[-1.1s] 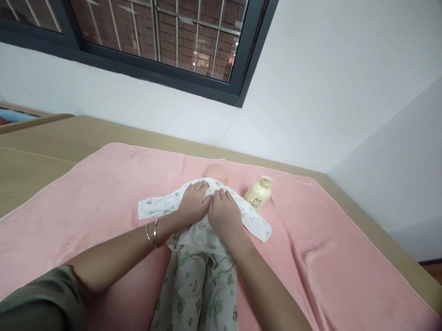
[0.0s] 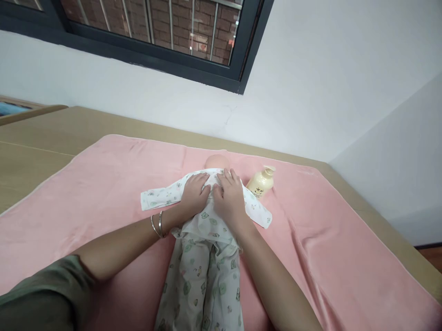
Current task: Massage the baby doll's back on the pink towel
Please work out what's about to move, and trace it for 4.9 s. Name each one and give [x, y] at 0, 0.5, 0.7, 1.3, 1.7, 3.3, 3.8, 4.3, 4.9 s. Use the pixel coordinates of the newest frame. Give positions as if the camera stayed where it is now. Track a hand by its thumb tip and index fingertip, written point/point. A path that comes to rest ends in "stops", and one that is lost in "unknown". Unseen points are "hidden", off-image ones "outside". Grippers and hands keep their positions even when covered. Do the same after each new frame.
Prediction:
left hand: [207, 184]/[212, 176] [217, 187]/[224, 178] [249, 186]/[258, 179] [241, 154]/[258, 162] [233, 167]/[249, 175] [193, 213]/[230, 189] unknown
right hand: [216, 184]/[215, 174] [219, 184]/[215, 175] [249, 171]/[248, 159] [260, 170]/[264, 158] [257, 170]/[260, 163] [171, 246]/[184, 175] unknown

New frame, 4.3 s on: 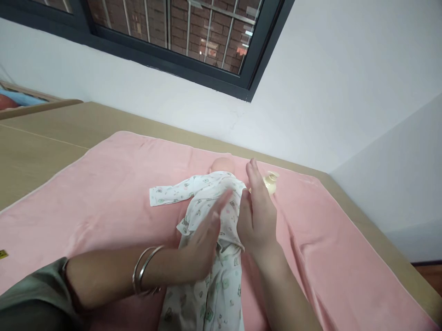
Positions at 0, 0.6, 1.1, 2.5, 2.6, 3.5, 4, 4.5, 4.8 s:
left hand: [216, 209]/[225, 192] [209, 185]/[215, 177] [207, 188]/[214, 177] [211, 187]/[216, 175] [213, 186]/[215, 175] [215, 187]/[217, 180] [218, 194]/[219, 188] [217, 192]/[217, 183] [217, 190]/[218, 187]
right hand: [245, 193]/[244, 160] [219, 187]/[219, 177] [217, 189]/[217, 179] [220, 186]/[228, 176] [219, 187]/[226, 176] [223, 191]/[223, 187] [225, 186]/[227, 177] [226, 186]/[223, 183] [225, 188]/[227, 181]

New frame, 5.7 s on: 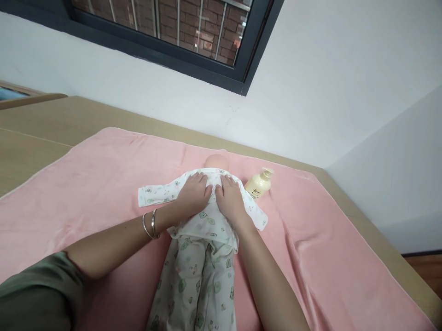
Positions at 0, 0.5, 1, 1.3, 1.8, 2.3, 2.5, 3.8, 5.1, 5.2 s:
left hand: [209, 185]/[209, 178] [209, 185]/[210, 180] [212, 193]/[212, 187] [209, 187]/[210, 188] [211, 190]/[210, 188] [210, 186]/[208, 189] [211, 186]/[209, 187] [214, 194]/[210, 185] [210, 184]/[207, 182] [211, 190]/[209, 185]
right hand: [219, 185]/[220, 175] [218, 187]/[219, 182] [218, 185]/[222, 175] [213, 191]/[216, 188] [218, 184]/[225, 179] [214, 191]/[221, 188] [216, 186]/[221, 185] [220, 183]/[223, 183] [215, 187]/[218, 182] [219, 184]/[220, 179]

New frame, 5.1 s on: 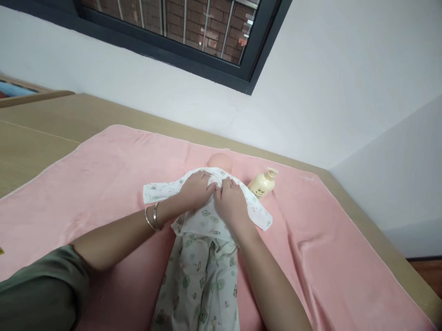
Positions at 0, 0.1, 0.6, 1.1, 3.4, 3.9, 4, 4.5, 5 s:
right hand: [219, 186]/[222, 182] [223, 183]/[224, 178] [219, 187]/[224, 180] [224, 181]/[225, 169] [216, 188]/[212, 178] [217, 188]/[212, 178] [217, 188]/[212, 178] [255, 176]/[258, 159] [268, 178]/[267, 166]

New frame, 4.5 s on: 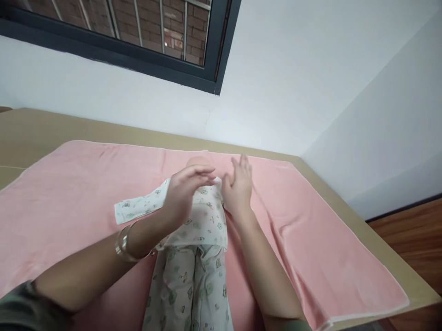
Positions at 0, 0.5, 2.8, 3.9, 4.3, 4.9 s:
baby doll in white patterned pajamas: [194, 234] [194, 234] [194, 234] [194, 234] [190, 231] [187, 225]
left hand: [207, 176]/[211, 171] [223, 155]/[233, 162] [171, 252]/[184, 193] unknown
right hand: [229, 174]/[230, 157] [242, 174]/[240, 162] unknown

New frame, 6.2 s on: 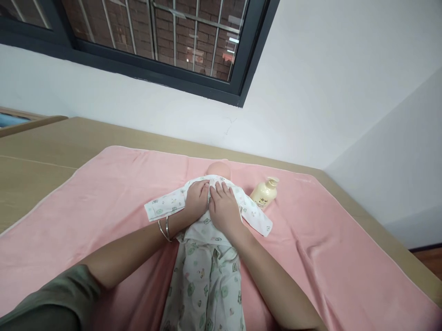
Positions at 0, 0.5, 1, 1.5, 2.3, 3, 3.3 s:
left hand: [205, 184]/[211, 182] [214, 192]/[215, 183] [214, 195]/[214, 187] [214, 199]/[214, 191] [215, 192]/[213, 195] [215, 192]/[217, 187] [214, 190]/[214, 191]
right hand: [212, 197]/[210, 186] [225, 189]/[227, 182] [221, 190]/[226, 181] [221, 190]/[223, 184] [222, 191]/[222, 188] [225, 187]/[225, 191] [220, 193]/[221, 194]

